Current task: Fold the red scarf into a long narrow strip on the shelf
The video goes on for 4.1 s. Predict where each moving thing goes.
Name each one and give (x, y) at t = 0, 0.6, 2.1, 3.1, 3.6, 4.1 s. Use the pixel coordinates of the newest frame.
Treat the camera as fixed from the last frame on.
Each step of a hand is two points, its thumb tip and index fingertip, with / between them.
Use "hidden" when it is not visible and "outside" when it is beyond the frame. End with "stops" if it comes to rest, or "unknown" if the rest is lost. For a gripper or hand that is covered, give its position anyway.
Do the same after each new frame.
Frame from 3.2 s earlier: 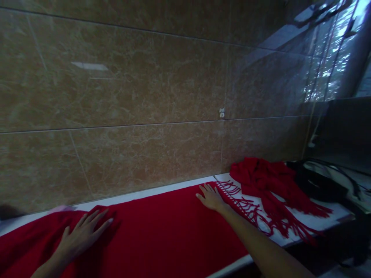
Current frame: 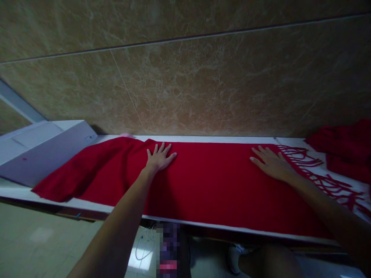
long flat red fringed scarf: (191, 182) (192, 183) (193, 180) (191, 173) (196, 171) (172, 176)
left hand: (176, 153)/(170, 145) (184, 143)/(179, 137) (196, 154)/(192, 145) (194, 154)/(191, 144) (193, 155)/(192, 144) (133, 190)/(143, 176)
right hand: (251, 158)/(253, 149) (239, 148)/(243, 141) (237, 151)/(240, 143) (227, 175)/(227, 161) (292, 196)/(290, 180) (289, 188)/(291, 175)

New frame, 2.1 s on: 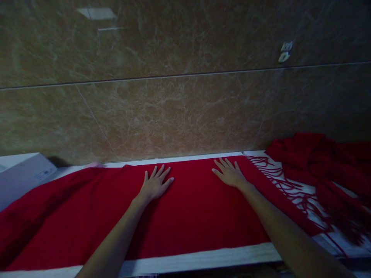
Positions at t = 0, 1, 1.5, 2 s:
long flat red fringed scarf: (171, 208) (167, 201) (171, 199) (145, 209)
left hand: (172, 178)/(169, 168) (170, 179)/(168, 168) (169, 179)/(169, 168) (95, 237)/(112, 214)
right hand: (212, 170)/(214, 161) (200, 199)/(201, 183) (260, 212)/(257, 194) (258, 203)/(259, 188)

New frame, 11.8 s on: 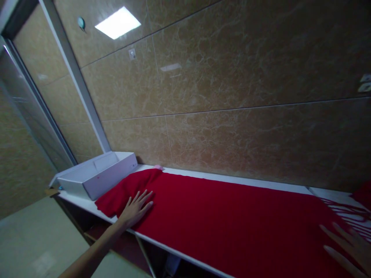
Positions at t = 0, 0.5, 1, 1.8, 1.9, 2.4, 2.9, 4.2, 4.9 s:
long flat red fringed scarf: (194, 216) (197, 219) (197, 217) (197, 221) (197, 221) (198, 222) (196, 222) (201, 224) (203, 222)
left hand: (152, 202)/(153, 192) (147, 205)/(149, 194) (147, 205)/(148, 194) (160, 189)/(160, 183) (159, 190)/(160, 183) (156, 192)/(160, 186) (157, 191)/(160, 184) (186, 180)/(184, 174) (184, 182)/(185, 176)

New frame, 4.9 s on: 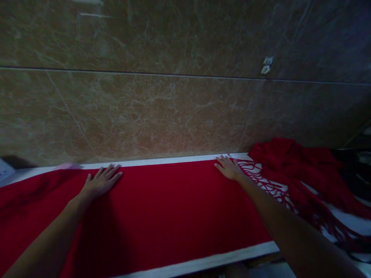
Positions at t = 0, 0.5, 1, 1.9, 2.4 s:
long flat red fringed scarf: (145, 216) (136, 216) (135, 217) (147, 211) (145, 210)
left hand: (117, 177)/(120, 169) (118, 175)/(120, 167) (118, 174)/(118, 165) (114, 181)/(108, 173) (114, 181)/(108, 173)

